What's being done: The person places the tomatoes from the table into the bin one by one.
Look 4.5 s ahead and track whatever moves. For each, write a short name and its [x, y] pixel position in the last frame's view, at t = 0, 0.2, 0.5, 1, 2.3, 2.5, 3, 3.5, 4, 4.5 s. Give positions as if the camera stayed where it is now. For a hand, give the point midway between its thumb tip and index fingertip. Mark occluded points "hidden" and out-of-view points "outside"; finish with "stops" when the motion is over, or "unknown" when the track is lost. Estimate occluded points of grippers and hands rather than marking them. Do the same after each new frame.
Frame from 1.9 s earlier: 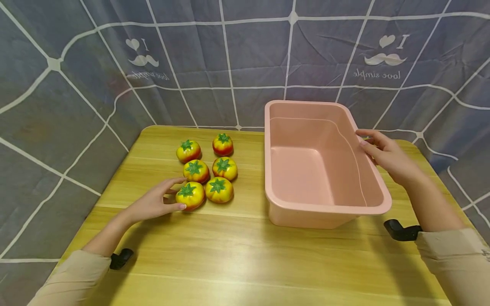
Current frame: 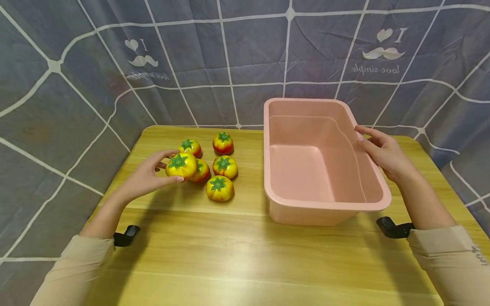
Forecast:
yellow-red tomato: [181, 167] [181, 154] [189, 141] [222, 123] [284, 116] [286, 120] [292, 159] stops
left hand: [178, 165] [179, 153] [187, 139] [220, 122] [282, 115] [285, 118] [281, 119] [246, 118] [199, 125] [185, 137]

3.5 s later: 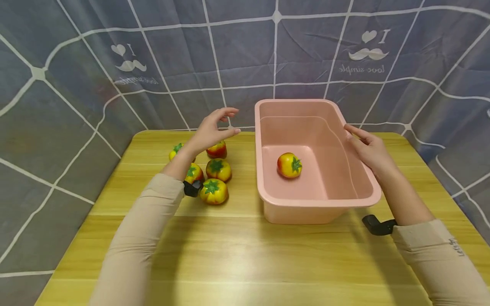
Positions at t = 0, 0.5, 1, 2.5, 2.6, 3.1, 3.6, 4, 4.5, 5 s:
yellow-red tomato: [176, 153] [176, 153] [176, 153] [180, 154] [180, 154] [180, 147] [183, 142] [187, 138] [194, 131] [210, 126]
left hand: [237, 121] [190, 129] [176, 141] [175, 150] [175, 150] [175, 143] [178, 138] [183, 133] [191, 126] [208, 120]

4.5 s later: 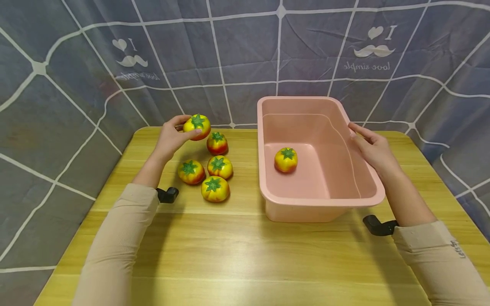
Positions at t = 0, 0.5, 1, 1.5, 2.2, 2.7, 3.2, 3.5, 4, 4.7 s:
yellow-red tomato: [197, 128] [214, 121] [242, 118] [255, 115] [267, 107] [273, 108] [275, 146] stops
left hand: [193, 123] [210, 117] [239, 114] [252, 109] [265, 101] [270, 102] [267, 104] [253, 107] [229, 115] [214, 131]

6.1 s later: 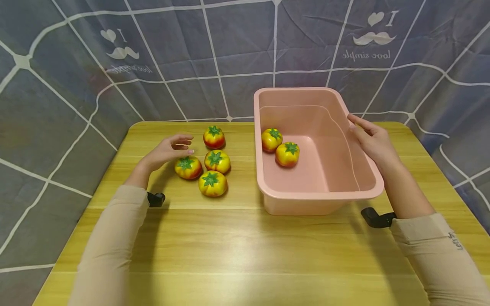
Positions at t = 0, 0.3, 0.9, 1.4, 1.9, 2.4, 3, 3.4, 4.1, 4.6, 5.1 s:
yellow-red tomato: [188, 167] [188, 167] [189, 167] [188, 169] [187, 162] [185, 153] [193, 146] [197, 142] [216, 138] [228, 130] [242, 125]
left hand: [189, 145] [185, 152] [184, 162] [186, 166] [184, 158] [184, 150] [192, 143] [198, 137] [216, 124] [228, 115] [241, 111]

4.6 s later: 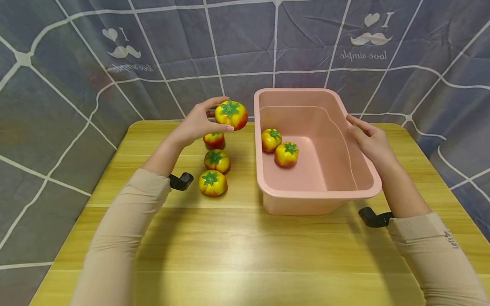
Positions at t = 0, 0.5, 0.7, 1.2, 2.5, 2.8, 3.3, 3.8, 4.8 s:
yellow-red tomato: [231, 116] [244, 112] [248, 109] [265, 99] [302, 85] [303, 86] [308, 95] [308, 106] [305, 144]
left hand: [229, 113] [241, 109] [245, 106] [263, 96] [300, 83] [301, 84] [304, 93] [304, 103] [287, 86]

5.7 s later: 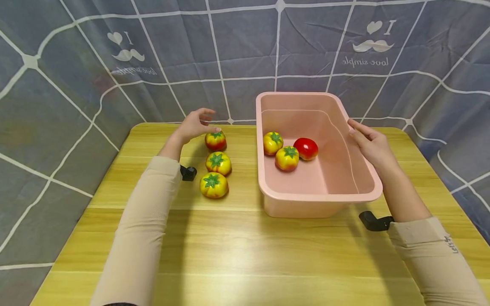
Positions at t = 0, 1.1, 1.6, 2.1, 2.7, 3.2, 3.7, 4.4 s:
yellow-red tomato: [216, 140] [217, 139] [210, 134] [211, 132] [222, 115] [244, 107] [269, 109] [279, 119]
left hand: [215, 121] [214, 135] [208, 133] [208, 130] [220, 113] [241, 106] [264, 108] [276, 119]

